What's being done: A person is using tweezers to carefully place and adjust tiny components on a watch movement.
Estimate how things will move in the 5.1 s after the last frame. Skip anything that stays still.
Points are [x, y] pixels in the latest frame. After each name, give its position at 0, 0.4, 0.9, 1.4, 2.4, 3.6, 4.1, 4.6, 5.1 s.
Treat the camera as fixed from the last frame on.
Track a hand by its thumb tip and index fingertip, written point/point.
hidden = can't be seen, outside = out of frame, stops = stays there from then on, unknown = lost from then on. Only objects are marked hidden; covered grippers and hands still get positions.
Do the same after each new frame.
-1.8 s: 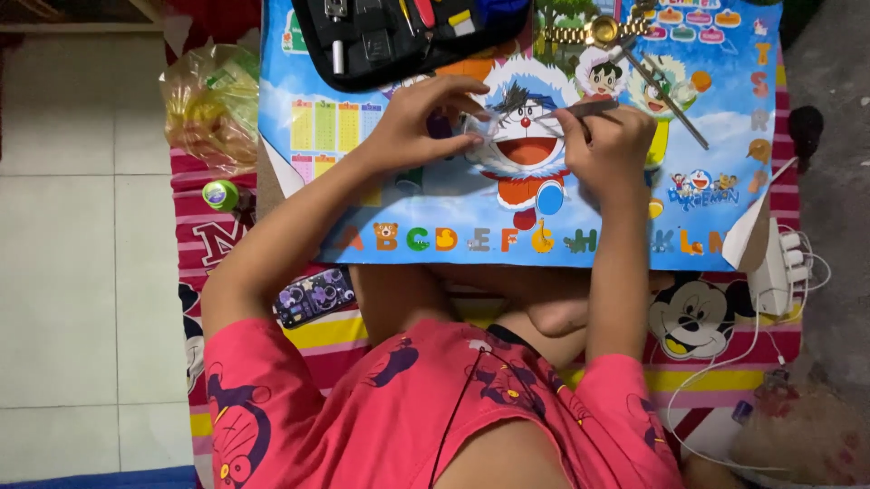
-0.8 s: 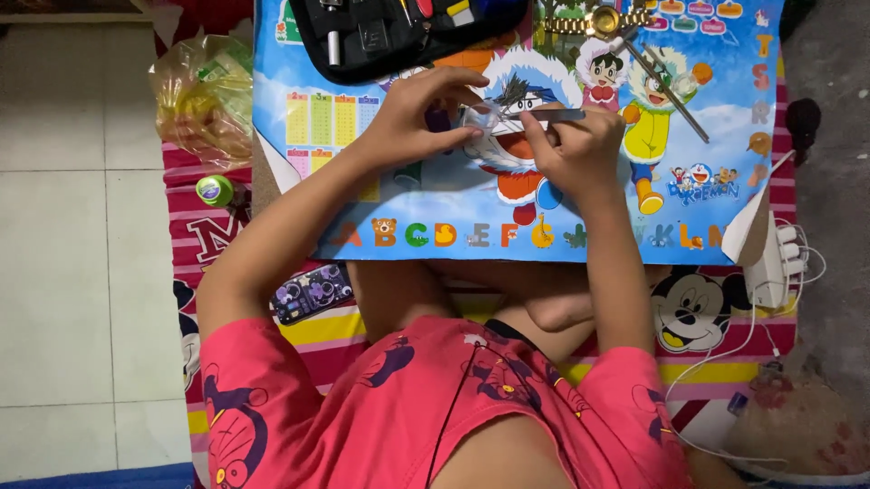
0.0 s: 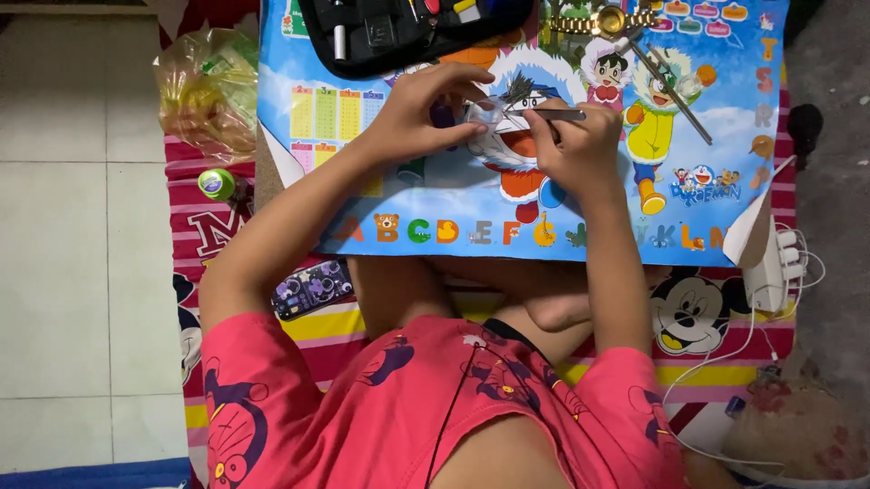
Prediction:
metal tweezers: [546, 114] [554, 106] [588, 92] [591, 89] [558, 101] [543, 96] [578, 105] [588, 98] [545, 97]
small clear plastic container: [481, 115] [483, 113] [482, 115] [481, 115] [479, 115] [477, 108] [476, 105] [467, 97] [470, 95]
left hand: [479, 130]/[489, 79] [481, 129]/[488, 77] [483, 129]/[489, 78] [480, 133]/[486, 81] [481, 131]/[487, 80] [479, 123]/[486, 70] [477, 124]/[483, 70] [471, 116]/[476, 61] [473, 108]/[474, 57]
right hand: [534, 107]/[536, 123] [537, 106]/[541, 116] [561, 91]/[568, 133] [577, 88]/[567, 110] [548, 104]/[545, 113] [529, 96]/[540, 119] [550, 88]/[544, 104] [572, 96]/[559, 116] [528, 98]/[528, 111]

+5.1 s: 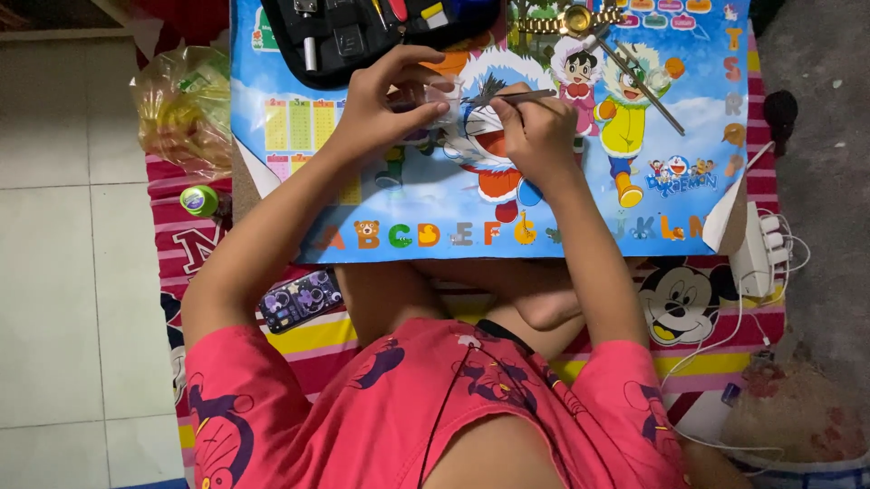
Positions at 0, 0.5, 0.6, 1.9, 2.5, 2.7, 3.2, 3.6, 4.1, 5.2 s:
metal tweezers: [515, 96] [517, 88] [517, 88] [543, 79] [520, 94] [518, 91] [516, 94] [549, 76] [561, 82] [550, 71]
right hand: [498, 98]/[500, 111] [496, 90]/[496, 95] [496, 90]/[496, 96] [530, 77]/[520, 96] [501, 98]/[496, 98] [499, 94]/[496, 94] [500, 96]/[491, 94] [535, 77]/[528, 79] [543, 84]/[536, 92] [535, 70]/[535, 98]

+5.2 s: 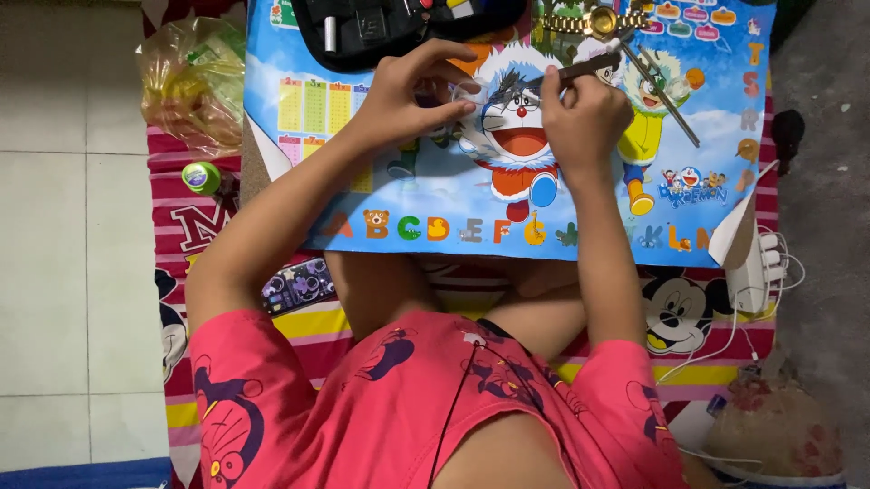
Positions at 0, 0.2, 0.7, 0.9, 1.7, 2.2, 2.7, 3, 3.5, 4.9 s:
metal tweezers: [576, 71] [625, 71] [585, 79] [588, 78] [584, 68] [586, 65] [587, 64] [590, 90] [583, 86] [562, 89]
right hand: [561, 68]/[559, 97] [612, 66]/[601, 79] [570, 73]/[566, 95] [576, 73]/[574, 97] [570, 64]/[566, 92] [572, 63]/[570, 75] [574, 65]/[560, 85] [574, 82]/[553, 114] [571, 81]/[552, 113] [545, 86]/[532, 98]

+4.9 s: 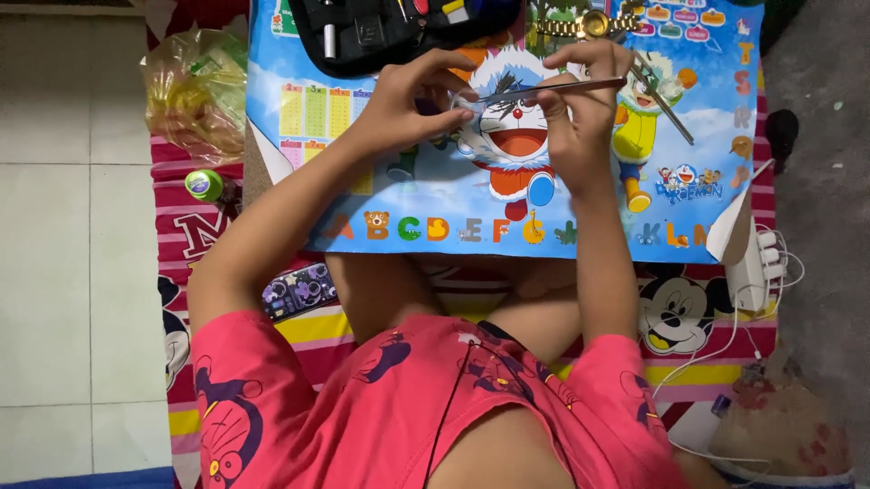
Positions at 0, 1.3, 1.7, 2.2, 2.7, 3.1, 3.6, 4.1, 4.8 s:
metal tweezers: [555, 90] [562, 92] [560, 94] [550, 101] [596, 95] [549, 106] [534, 116] stops
right hand: [537, 87]/[526, 100] [543, 92]/[550, 100] [537, 92]/[546, 102] [537, 97]/[546, 110] [580, 89]/[555, 106] [536, 103]/[525, 111] [520, 111]/[529, 133] [514, 118]/[519, 121] [524, 110]/[517, 119]

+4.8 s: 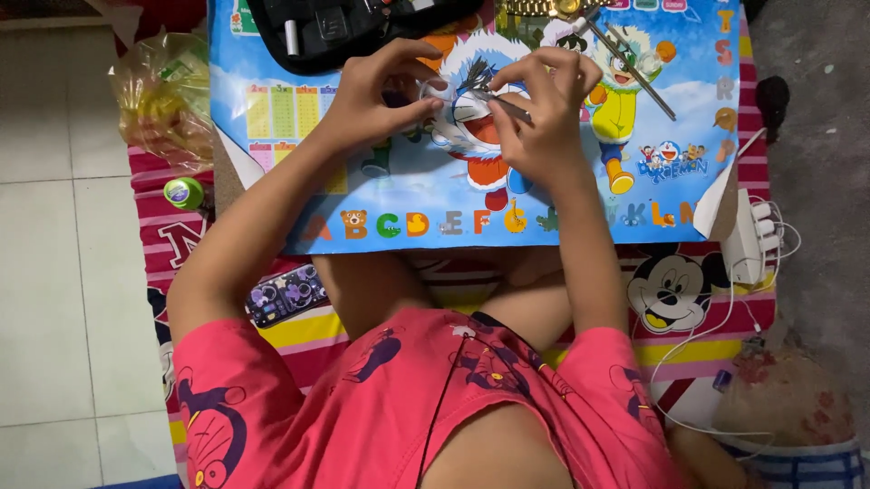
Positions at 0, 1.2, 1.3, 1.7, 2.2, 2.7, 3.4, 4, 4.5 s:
metal tweezers: [506, 106] [533, 101] [523, 105] [514, 109] [528, 105] [528, 111] [515, 90] [515, 83] [500, 94]
right hand: [499, 96]/[492, 106] [523, 92]/[521, 108] [512, 100]/[513, 114] [508, 104]/[507, 100] [513, 95]/[510, 103] [515, 107]/[518, 102] [497, 87]/[500, 97] [497, 79]/[500, 97] [490, 83]/[491, 97]

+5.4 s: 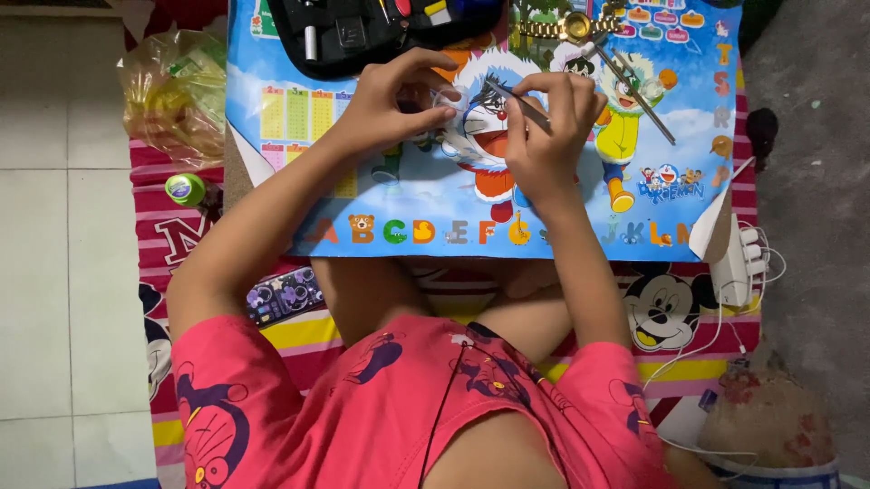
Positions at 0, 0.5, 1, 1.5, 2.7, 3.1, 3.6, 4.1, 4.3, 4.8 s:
metal tweezers: [522, 105] [544, 113] [531, 118] [546, 106] [548, 108] [541, 119] [532, 86] [531, 79] [528, 77] [523, 85]
right hand: [512, 95]/[512, 97] [533, 106]/[523, 111] [524, 115]/[526, 108] [522, 101]/[509, 113] [532, 102]/[536, 93] [526, 116]/[531, 103] [521, 84]/[518, 91] [516, 79]/[517, 96] [512, 76]/[515, 93] [514, 85]/[530, 45]

